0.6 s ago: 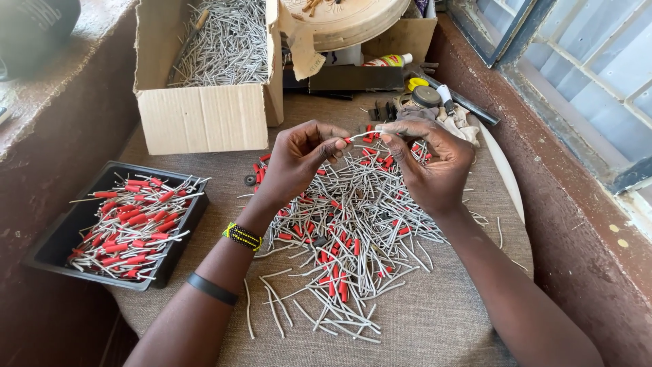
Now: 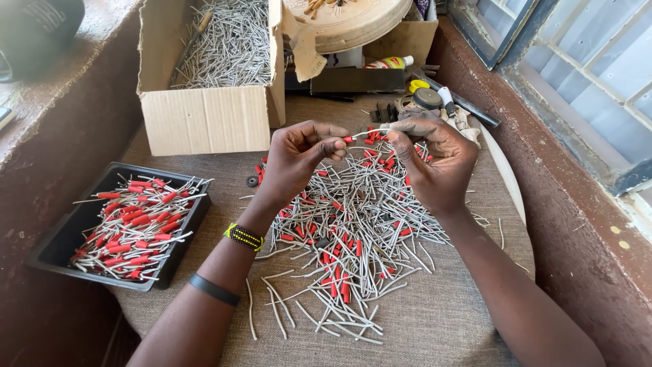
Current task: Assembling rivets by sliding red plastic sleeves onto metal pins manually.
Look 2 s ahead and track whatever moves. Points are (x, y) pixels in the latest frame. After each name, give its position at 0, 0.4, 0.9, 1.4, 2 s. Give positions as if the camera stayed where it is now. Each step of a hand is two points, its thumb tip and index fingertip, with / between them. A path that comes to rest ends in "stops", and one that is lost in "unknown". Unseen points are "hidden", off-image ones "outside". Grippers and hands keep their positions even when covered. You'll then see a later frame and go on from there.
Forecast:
gray metal pin: (370, 131) (370, 130) (366, 131) (361, 145) (363, 145)
right hand: (392, 131)/(395, 126) (392, 132)/(395, 128) (389, 132)/(384, 126) (376, 145)/(372, 142) (371, 147)/(368, 141)

